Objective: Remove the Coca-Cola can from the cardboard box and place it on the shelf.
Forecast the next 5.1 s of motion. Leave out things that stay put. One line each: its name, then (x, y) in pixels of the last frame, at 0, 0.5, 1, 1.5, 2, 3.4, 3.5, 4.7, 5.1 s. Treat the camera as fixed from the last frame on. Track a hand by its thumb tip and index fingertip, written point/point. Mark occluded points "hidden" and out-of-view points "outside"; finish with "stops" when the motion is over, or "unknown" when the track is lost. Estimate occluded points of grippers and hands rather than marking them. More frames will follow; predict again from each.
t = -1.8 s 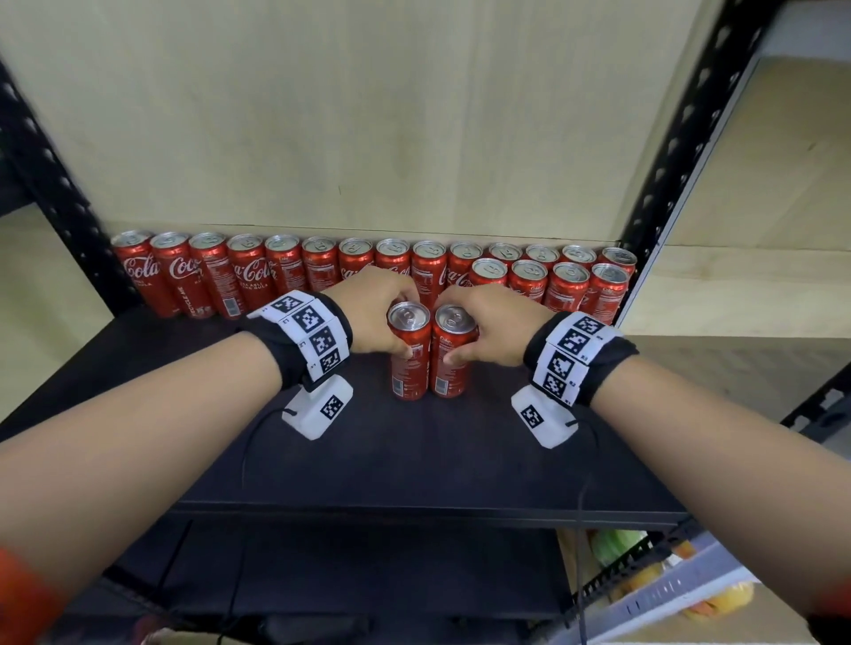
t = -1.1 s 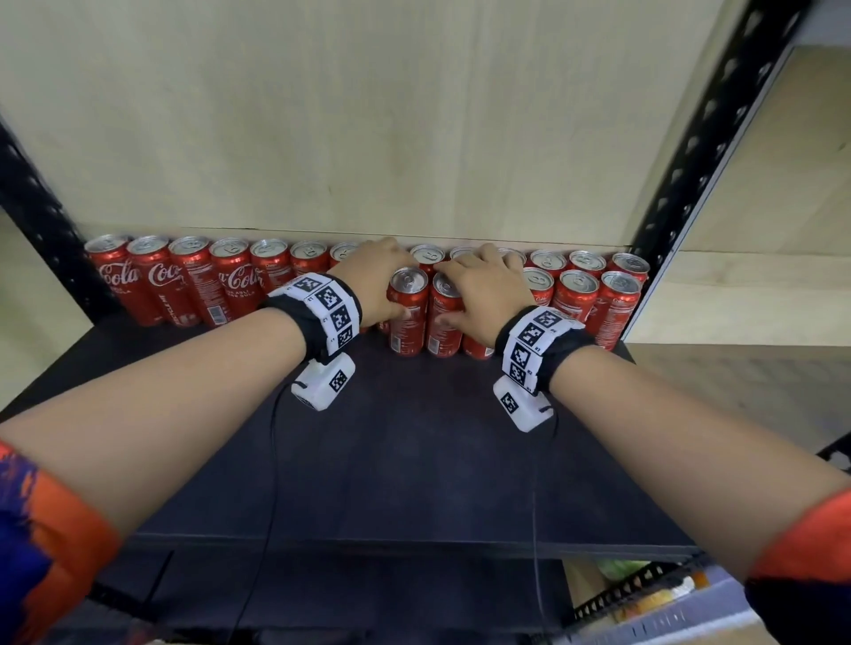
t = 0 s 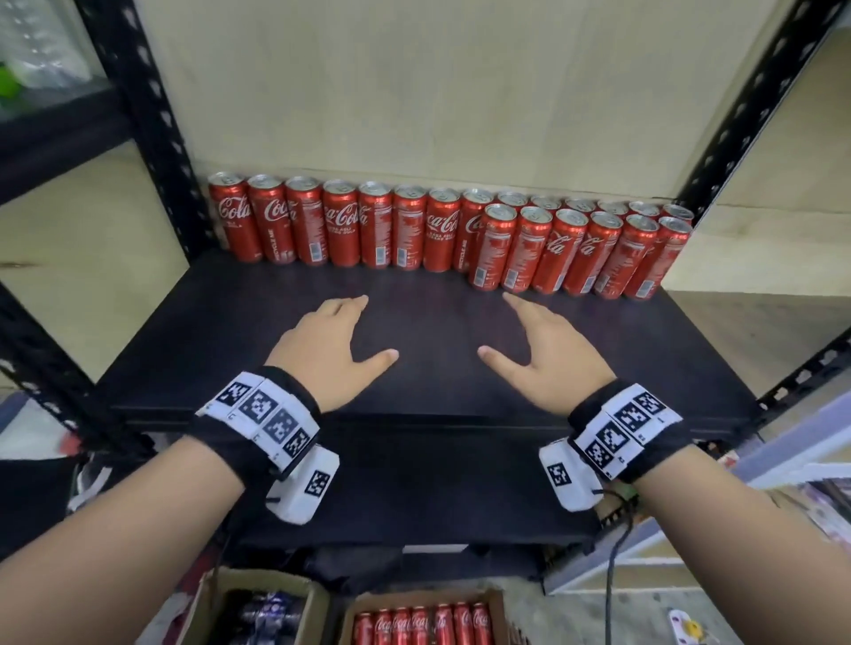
red Coca-Cola can: (481, 624) (481, 624) (481, 624) (481, 624) (481, 624) hidden hidden outside outside
left hand: (394, 347)/(362, 292) (317, 541)/(305, 460) outside outside outside unknown
right hand: (484, 347)/(509, 292) (458, 548)/(490, 482) outside outside outside unknown

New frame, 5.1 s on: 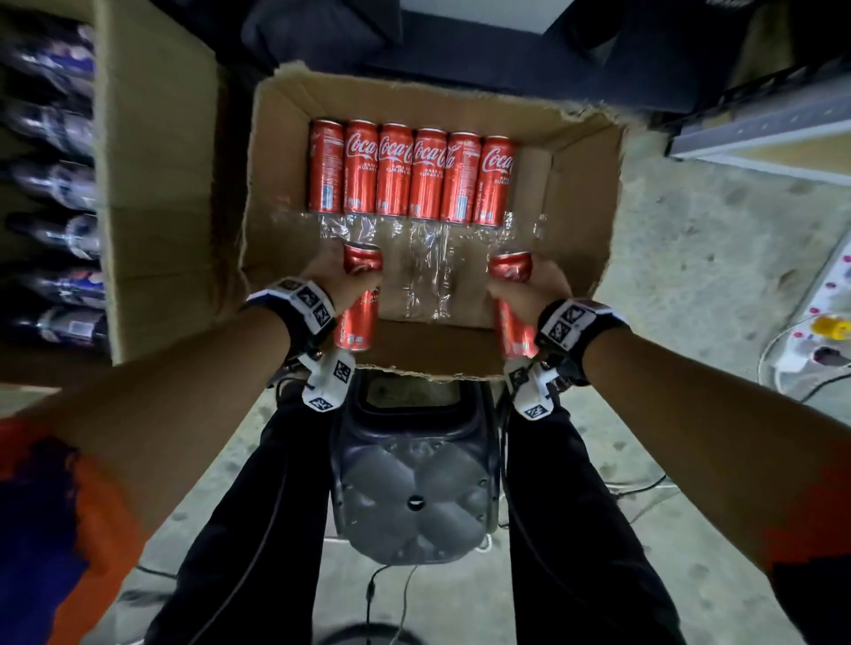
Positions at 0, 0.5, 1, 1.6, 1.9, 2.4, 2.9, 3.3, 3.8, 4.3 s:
red Coca-Cola can: (358, 298) (376, 451) hidden hidden hidden hidden hidden hidden hidden hidden
red Coca-Cola can: (513, 305) (721, 605) hidden hidden hidden hidden hidden hidden hidden hidden
left hand: (383, 277)/(366, 259) (484, 419)/(438, 326) unknown
right hand: (487, 287)/(495, 279) (529, 458)/(555, 394) unknown

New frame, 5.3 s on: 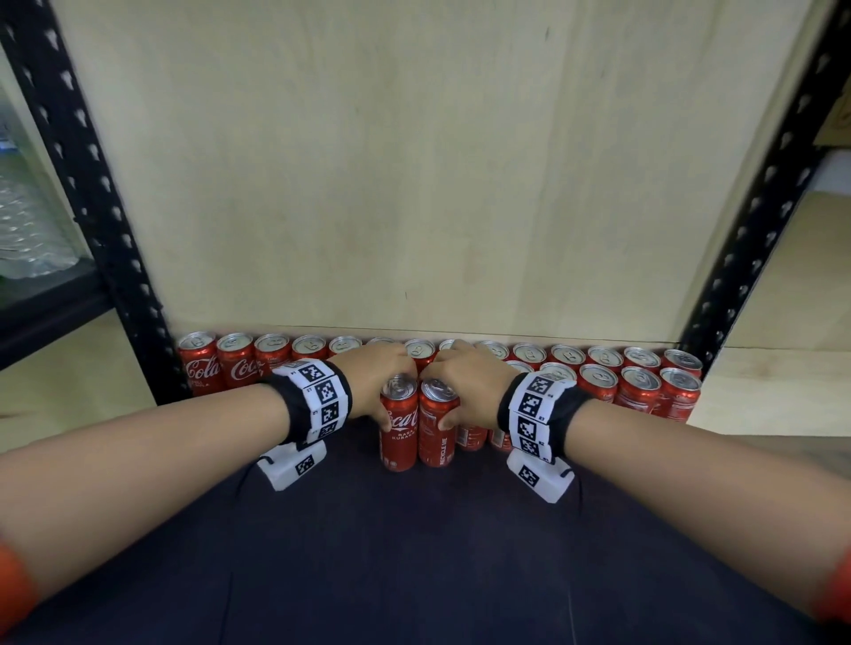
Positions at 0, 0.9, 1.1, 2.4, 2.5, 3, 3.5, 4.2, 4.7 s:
red Coca-Cola can: (399, 423) (400, 402) (399, 403) (359, 453) (359, 453) hidden hidden hidden hidden
red Coca-Cola can: (437, 423) (434, 402) (434, 403) (400, 458) (400, 458) hidden hidden hidden hidden
left hand: (394, 429)/(410, 383) (397, 395)/(409, 352) (396, 401)/(405, 356) outside outside outside outside outside outside
right hand: (438, 426)/(425, 382) (430, 396)/(422, 350) (430, 403)/(424, 349) outside outside outside outside outside outside

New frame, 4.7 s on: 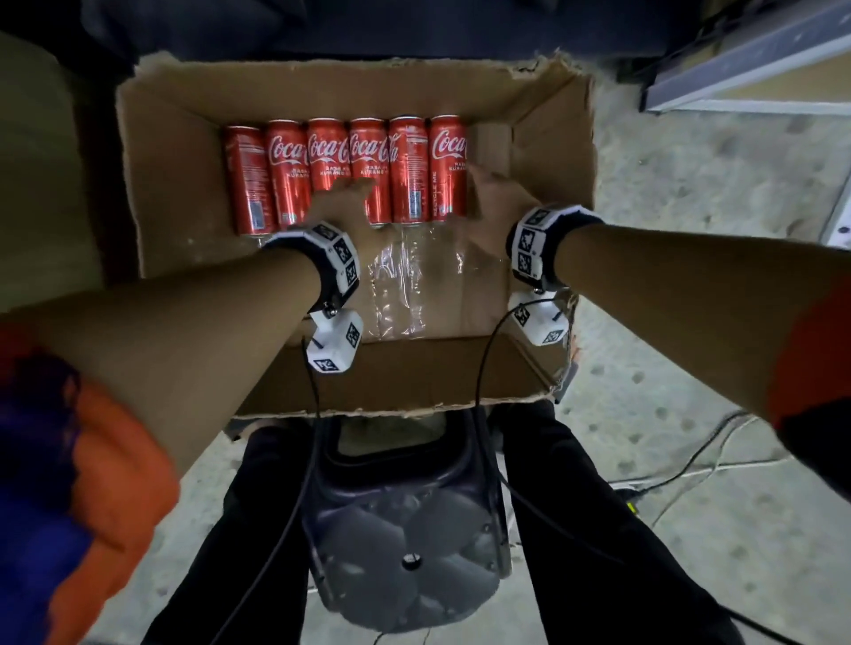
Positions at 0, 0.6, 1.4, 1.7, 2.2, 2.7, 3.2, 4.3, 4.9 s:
red Coca-Cola can: (410, 169) (418, 168) (431, 241) (428, 257) (396, 283) (330, 464) hidden hidden hidden
red Coca-Cola can: (448, 166) (455, 165) (468, 212) (480, 208) (500, 221) (583, 399) hidden hidden hidden
left hand: (393, 228)/(372, 181) (431, 183)/(405, 132) (432, 237)/(424, 194) (436, 255)/(412, 206) (417, 271)/(391, 227) (431, 397)/(379, 349) unknown
right hand: (450, 211)/(461, 181) (441, 182)/(463, 128) (449, 214)/(484, 178) (460, 202)/(498, 169) (471, 197)/(500, 171) (499, 368)/(525, 299) unknown

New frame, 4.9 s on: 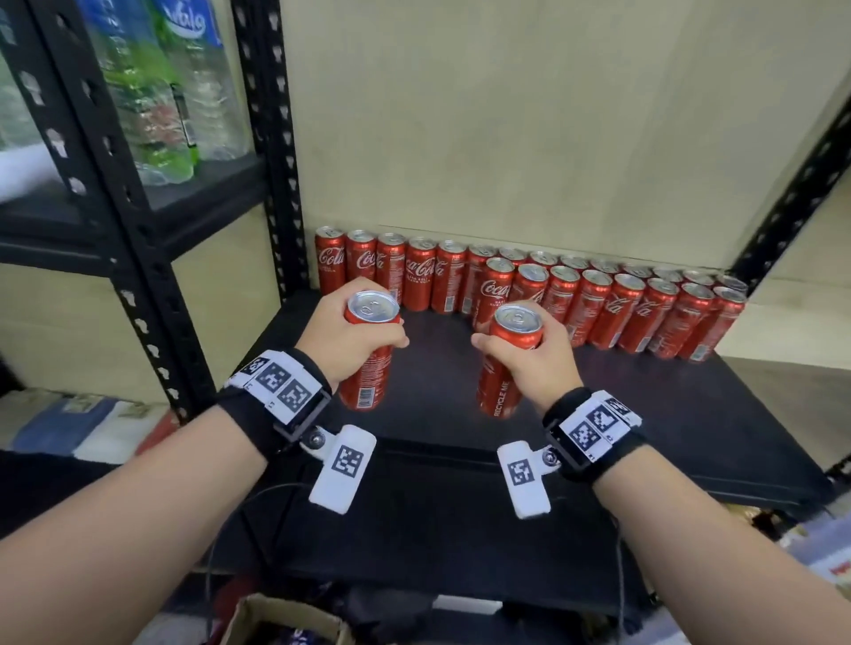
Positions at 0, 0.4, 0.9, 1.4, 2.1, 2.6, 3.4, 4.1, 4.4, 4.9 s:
red Coca-Cola can: (368, 350) (428, 360) (445, 363) (451, 360) (454, 350) (444, 305) (438, 289) stops
red Coca-Cola can: (507, 360) (508, 355) (504, 364) (515, 357) (491, 353) (475, 313) (467, 295) (464, 289) (467, 286) (460, 292)
left hand: (407, 343)/(395, 314) (454, 348)/(445, 326) (477, 351)/(460, 332) (464, 368)/(466, 313) (462, 357)/(469, 315) (448, 312)/(453, 278) (441, 295)/(446, 258) (442, 283)/(439, 246) (443, 273)/(430, 235) (380, 300)/(361, 272)
right hand: (476, 340)/(494, 322) (484, 345)/(493, 325) (484, 358)/(492, 341) (511, 359)/(494, 306) (498, 358)/(474, 315) (476, 316)/(467, 281) (469, 301)/(470, 267) (464, 284)/(460, 249) (462, 281)/(461, 238) (455, 318)/(473, 261)

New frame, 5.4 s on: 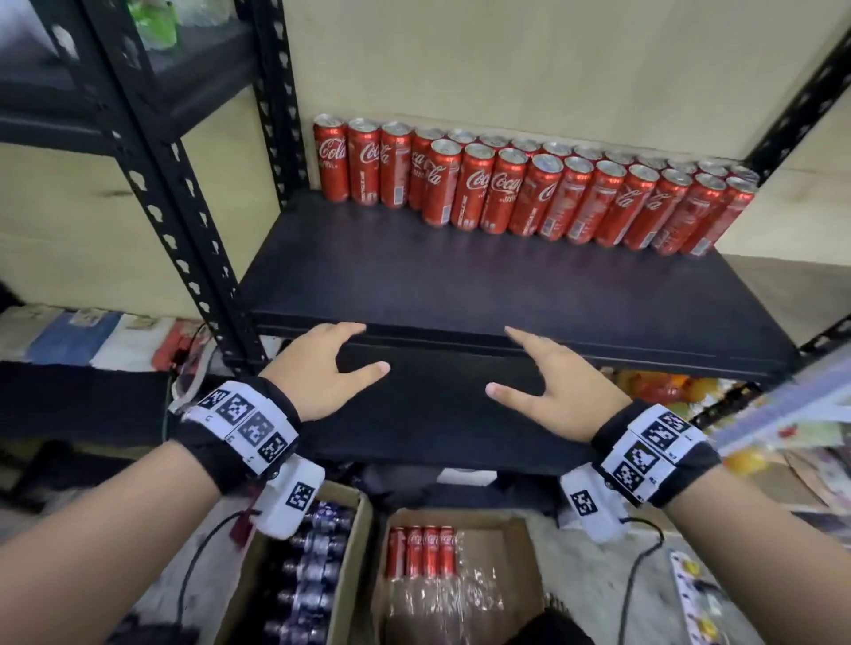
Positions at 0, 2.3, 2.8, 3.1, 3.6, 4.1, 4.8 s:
red Coca-Cola can: (431, 551) (431, 551) (431, 551) (433, 550) (436, 569) (433, 629) (432, 624)
red Coca-Cola can: (447, 551) (447, 551) (447, 551) (447, 549) (449, 573) (449, 625) (470, 620)
left hand: (384, 363)/(365, 326) (417, 615)/(405, 609) (432, 569)/(425, 543) (434, 562)/(432, 529) (439, 571)/(434, 544) (435, 601)/(427, 592) (439, 613)/(429, 596)
right hand: (490, 386)/(507, 325) (483, 630)/(485, 612) (454, 574)/(459, 542) (443, 561)/(447, 531) (447, 570)/(453, 548) (447, 612)/(457, 595) (462, 611)/(466, 600)

